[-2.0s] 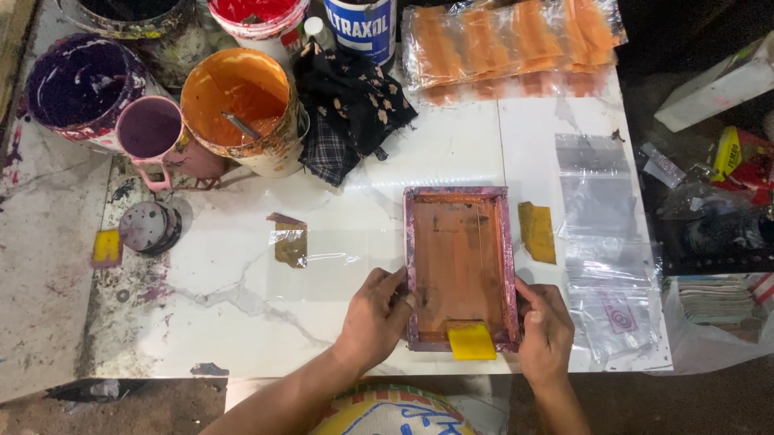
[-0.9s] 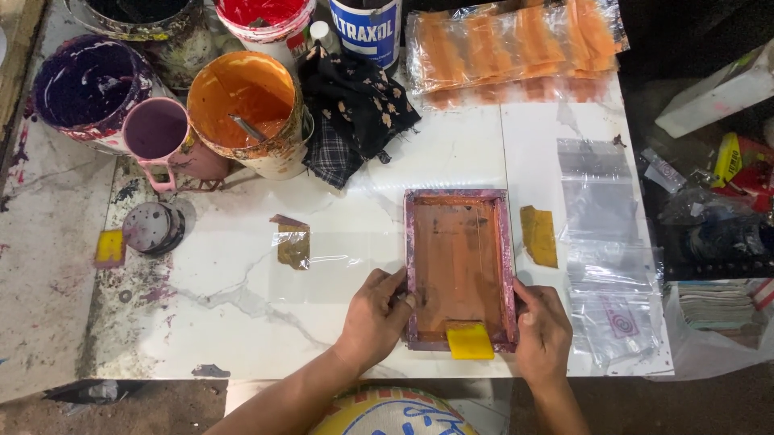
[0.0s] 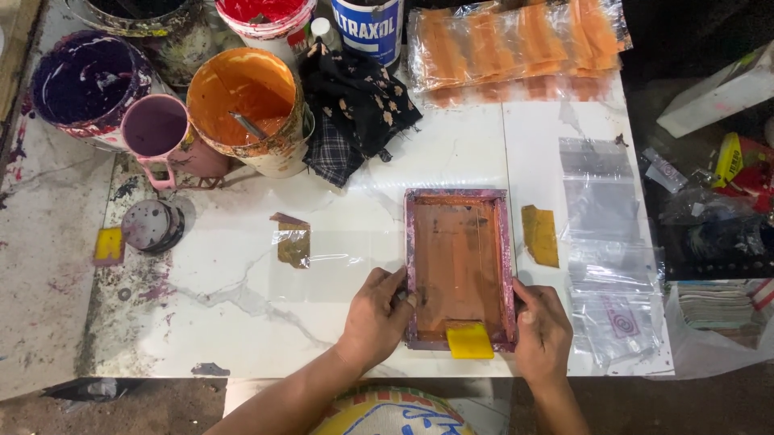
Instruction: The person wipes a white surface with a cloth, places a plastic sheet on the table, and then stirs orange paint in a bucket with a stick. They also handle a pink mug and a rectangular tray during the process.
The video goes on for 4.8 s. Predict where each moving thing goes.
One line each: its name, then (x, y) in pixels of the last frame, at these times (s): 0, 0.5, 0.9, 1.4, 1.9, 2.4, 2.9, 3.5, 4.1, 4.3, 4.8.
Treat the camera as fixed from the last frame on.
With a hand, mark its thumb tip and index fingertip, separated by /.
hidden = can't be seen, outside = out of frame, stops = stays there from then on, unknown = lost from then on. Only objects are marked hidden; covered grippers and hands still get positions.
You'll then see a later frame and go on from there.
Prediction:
left hand: (409, 297)/(408, 270) (412, 295)/(409, 272) (414, 296)/(409, 274) (412, 293)/(410, 273) (412, 296)/(408, 269) (412, 293)/(407, 268) (412, 292)/(407, 268) (415, 303)/(409, 270) (427, 325)/(413, 265) (377, 282)/(342, 228) (251, 183)/(229, 148)
right hand: (530, 314)/(519, 283) (529, 313)/(517, 282) (524, 312)/(517, 282) (520, 307)/(516, 280) (508, 301)/(514, 280) (509, 302)/(513, 279) (508, 301)/(518, 274) (503, 295)/(503, 274) (488, 316)/(494, 292) (442, 326)/(444, 296) (326, 159)/(332, 137)

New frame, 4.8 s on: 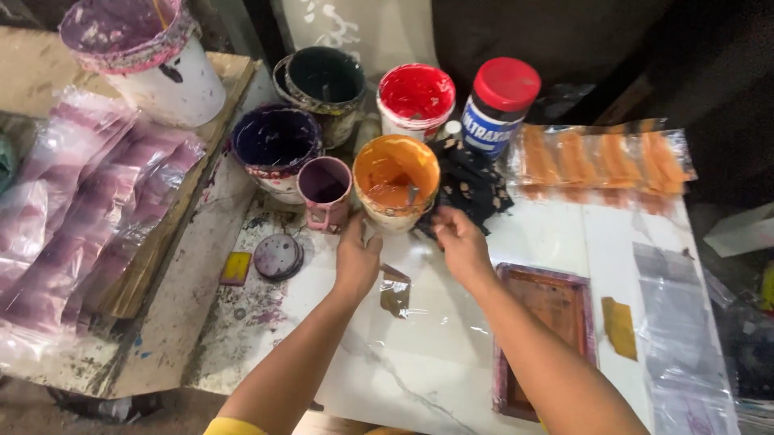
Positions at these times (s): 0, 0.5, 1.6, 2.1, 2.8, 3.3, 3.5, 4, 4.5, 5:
white bucket of orange paint: (395, 184) (401, 190) (423, 338) (436, 330) (452, 349) (456, 353) (454, 354) (461, 356) (454, 353) (454, 353)
stirring stick: (411, 197) (414, 219) (433, 428) (450, 434) outside outside (512, 429) outside (510, 428) outside
left hand: (380, 238)/(365, 206) (378, 231)/(362, 196) (350, 302)/(411, 286) (365, 297)/(408, 289) (393, 300)/(429, 298) (399, 304)/(435, 301) (398, 303)/(433, 304) (404, 309)/(439, 308) (400, 305)/(431, 305) (399, 306)/(433, 305)
right hand: (440, 227)/(444, 210) (427, 229)/(426, 207) (474, 364)/(471, 331) outside (493, 431)/(488, 430) outside/(469, 428) (504, 420)/(493, 419) outside/(464, 425) (498, 418)/(493, 409) outside/(462, 434)

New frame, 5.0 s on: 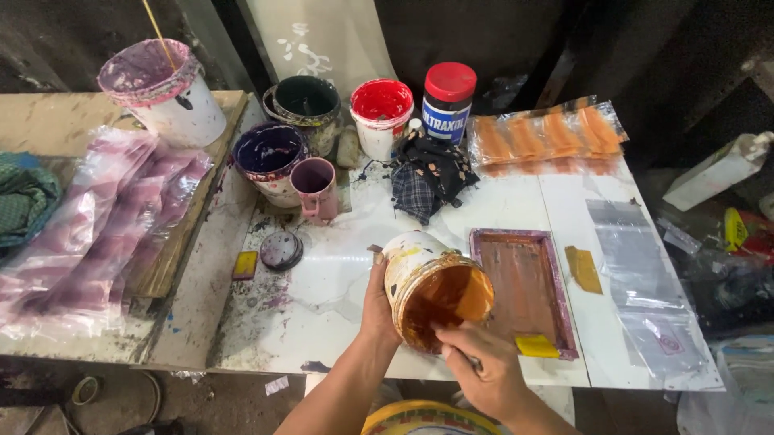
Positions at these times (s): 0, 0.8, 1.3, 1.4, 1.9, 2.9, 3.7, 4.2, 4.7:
stirring stick: (450, 337) (471, 312) (452, 336) (468, 315) (458, 341) (453, 340) (465, 317) (465, 332) (468, 320)
right hand: (452, 342)/(444, 337) (466, 333)/(462, 318) (456, 346)/(448, 330) (466, 335)/(462, 316) (455, 342)/(450, 338) (451, 349)/(447, 341) (467, 341)/(463, 323) (462, 339)/(458, 327) (475, 337)/(468, 321)

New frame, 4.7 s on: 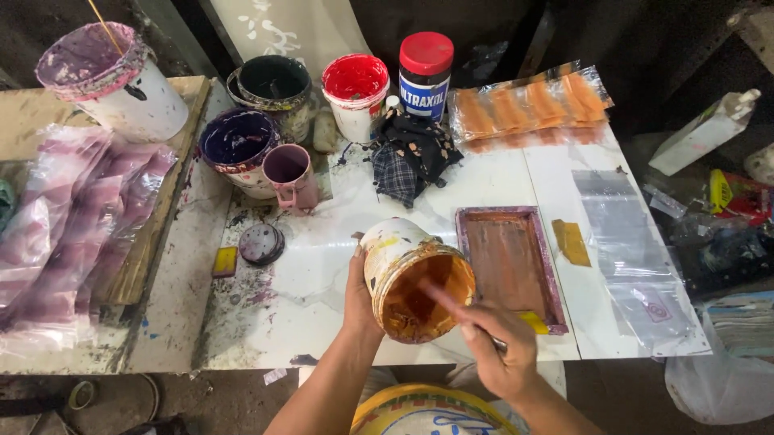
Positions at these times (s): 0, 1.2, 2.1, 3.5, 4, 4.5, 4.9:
white bucket of orange paint: (417, 280) (465, 278) (462, 276) (459, 278) (458, 280) (446, 269) (442, 267)
stirring stick: (453, 308) (482, 316) (476, 319) (484, 301) (480, 318) (459, 320) (457, 309)
left hand: (362, 246)/(392, 244) (409, 236)/(445, 236) (407, 241)/(444, 240) (403, 242)/(433, 243) (403, 242)/(433, 244) (388, 236)/(420, 235) (387, 231)/(419, 232)
right hand: (462, 325)/(454, 309) (489, 326)/(481, 312) (473, 330)/(466, 316) (479, 329)/(478, 320) (473, 334)/(469, 323) (467, 328)/(459, 316) (467, 321)/(462, 310)

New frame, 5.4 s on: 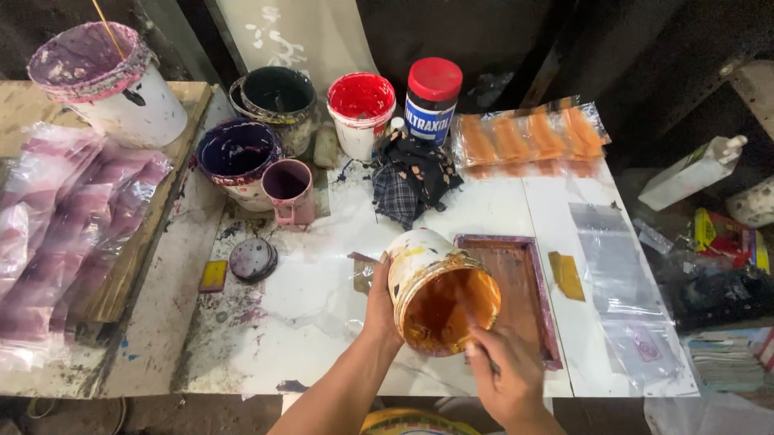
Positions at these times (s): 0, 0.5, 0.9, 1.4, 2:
stirring stick: (472, 320) (459, 345) (478, 324) (463, 333) (467, 335)
right hand: (472, 347)/(471, 335) (464, 354)/(456, 342) (479, 347)/(477, 332) (476, 353)/(466, 342) (477, 346)/(471, 333)

